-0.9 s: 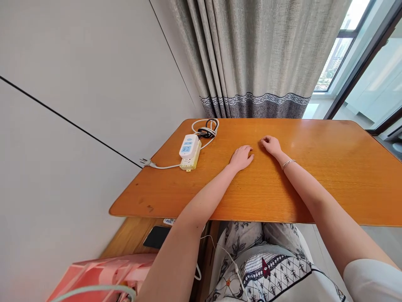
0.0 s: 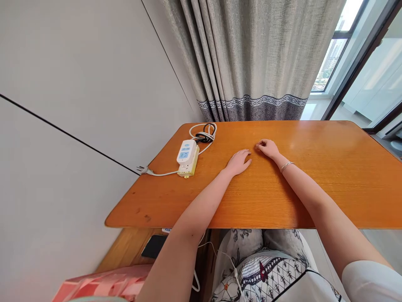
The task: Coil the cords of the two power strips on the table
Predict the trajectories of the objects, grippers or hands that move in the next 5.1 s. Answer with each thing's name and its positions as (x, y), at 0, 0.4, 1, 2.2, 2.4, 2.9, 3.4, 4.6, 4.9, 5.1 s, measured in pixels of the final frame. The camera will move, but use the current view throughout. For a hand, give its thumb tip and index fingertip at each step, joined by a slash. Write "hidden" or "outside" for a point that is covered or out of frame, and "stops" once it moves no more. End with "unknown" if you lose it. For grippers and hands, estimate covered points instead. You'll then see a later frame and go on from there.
white power strip with blue sockets and white cord: (186, 152) (186, 152) (186, 152) (186, 152) (186, 152) (186, 151) (187, 152) (222, 155) (221, 157) (221, 158)
yellowed power strip with black cord: (188, 165) (188, 165) (188, 165) (188, 165) (188, 165) (187, 165) (189, 165) (211, 160) stops
left hand: (251, 160)/(252, 154) (250, 160)/(251, 154) (250, 160)/(251, 154) (250, 161)/(251, 155) (250, 160)/(251, 152) (212, 131)/(207, 132) (214, 131)/(212, 129) (260, 161)/(254, 145) stops
right hand: (257, 146)/(257, 147) (258, 145)/(257, 146) (259, 146)/(258, 147) (259, 146)/(258, 148) (258, 148)/(258, 149) (257, 150)/(256, 151) (257, 150)/(256, 150) (256, 151)/(263, 134) (257, 150)/(262, 136) (257, 151)/(264, 132)

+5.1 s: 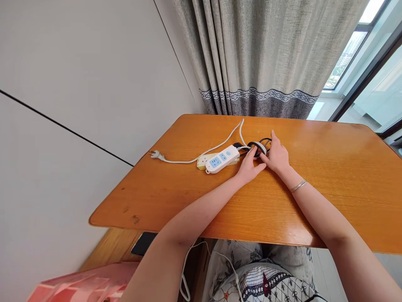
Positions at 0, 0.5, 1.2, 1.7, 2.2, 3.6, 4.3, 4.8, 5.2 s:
left hand: (265, 164)/(259, 146) (264, 162)/(259, 145) (257, 159)/(257, 148) (257, 156)/(254, 148) (254, 157)/(253, 148) unknown
right hand: (261, 152)/(271, 132) (263, 151)/(269, 135) (264, 151)/(264, 139) (264, 152)/(264, 144) (263, 152)/(263, 141) (265, 148)/(267, 144) (262, 152)/(266, 142) (270, 152)/(274, 142) (270, 150)/(270, 143)

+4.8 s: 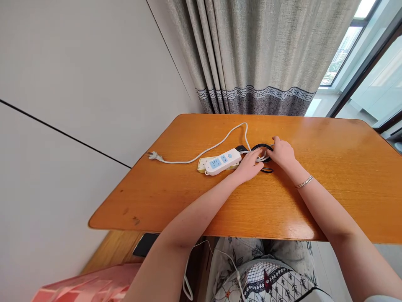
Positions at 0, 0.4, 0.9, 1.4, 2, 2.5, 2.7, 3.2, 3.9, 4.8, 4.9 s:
yellowed power strip with black cord: (206, 164) (206, 164) (205, 165) (213, 168) (214, 168) (213, 168) (213, 168) (213, 170) (212, 169) (217, 167) (219, 165)
left hand: (260, 163)/(263, 150) (260, 163)/(264, 150) (260, 161)/(264, 155) (258, 163)/(264, 160) (260, 163)/(264, 159) (262, 161)/(263, 160) (261, 159)/(262, 157) (258, 158)/(261, 155) (258, 160)/(259, 156) (258, 162)/(266, 158) (262, 169)/(272, 166)
right hand: (269, 149)/(273, 140) (269, 148)/(268, 140) (265, 148)/(264, 139) (270, 153)/(267, 151) (270, 152)/(268, 149) (267, 150)/(266, 146) (265, 151)/(267, 146) (261, 151)/(261, 145) (266, 150)/(269, 151) (267, 138)/(266, 139) (270, 137)/(268, 137)

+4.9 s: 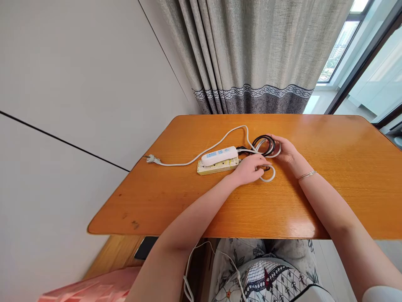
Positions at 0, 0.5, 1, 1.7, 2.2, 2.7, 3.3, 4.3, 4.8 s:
white power strip with blue sockets and white cord: (220, 156) (221, 150) (227, 149) (246, 143) (254, 154) (259, 159) (265, 165) stops
yellowed power strip with black cord: (217, 166) (218, 164) (217, 164) (203, 162) stops
left hand: (261, 169)/(271, 165) (260, 162)/(267, 156) (258, 162)/(259, 158) (237, 141)/(237, 140) (233, 140)/(231, 137) (238, 144)/(236, 137) (245, 148)/(245, 147) (244, 143)/(245, 150) (241, 138)/(243, 150)
right hand: (268, 136)/(266, 136) (276, 127)/(275, 119) (279, 125)/(284, 116) (311, 115)/(316, 110) (334, 108)/(328, 107) unknown

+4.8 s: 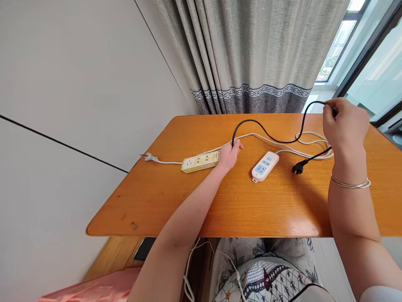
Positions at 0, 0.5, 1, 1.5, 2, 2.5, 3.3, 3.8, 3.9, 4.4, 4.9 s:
yellowed power strip with black cord: (201, 162) (233, 144) (241, 153) (247, 147) (225, 132) (240, 146) (244, 164) (241, 165) (241, 165) (241, 166) (241, 157)
left hand: (239, 138)/(242, 150) (236, 106)/(245, 125) (252, 105)/(255, 130) (255, 111)/(251, 126) (191, 82)/(199, 94) (242, 100)/(240, 114) (252, 106)/(249, 133) (254, 107)/(252, 131) (253, 106)/(250, 131) (257, 111)/(256, 132) (221, 94)/(223, 114)
right hand: (327, 108)/(323, 107) (280, 129)/(283, 109) (262, 127)/(257, 126) (301, 85)/(293, 84) (259, 145)/(256, 143) (246, 141)/(240, 141) (261, 114)/(258, 105) (259, 118)/(255, 121) (260, 117)/(254, 122) (264, 110)/(265, 130) (257, 125)/(253, 114)

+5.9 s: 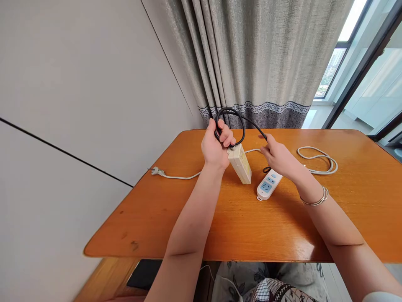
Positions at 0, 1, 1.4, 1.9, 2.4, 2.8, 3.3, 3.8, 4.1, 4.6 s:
yellowed power strip with black cord: (239, 164) (242, 164) (230, 157) (229, 160) (237, 170) (252, 182) stops
left hand: (212, 112)/(219, 128) (232, 120)/(236, 123) (192, 106)/(206, 119) (210, 104)/(214, 125) (239, 120)/(237, 137) (265, 139)/(257, 157) (256, 126)/(255, 152) (256, 126)/(253, 149) (261, 129)/(256, 152) (260, 127)/(256, 153)
right hand: (261, 148)/(258, 138) (249, 172)/(248, 142) (260, 165)/(254, 147) (251, 167)/(242, 157) (249, 171)/(238, 163) (265, 142)/(257, 131) (266, 136)/(258, 134) (266, 134)/(258, 138) (262, 141)/(257, 138) (263, 142)/(264, 152)

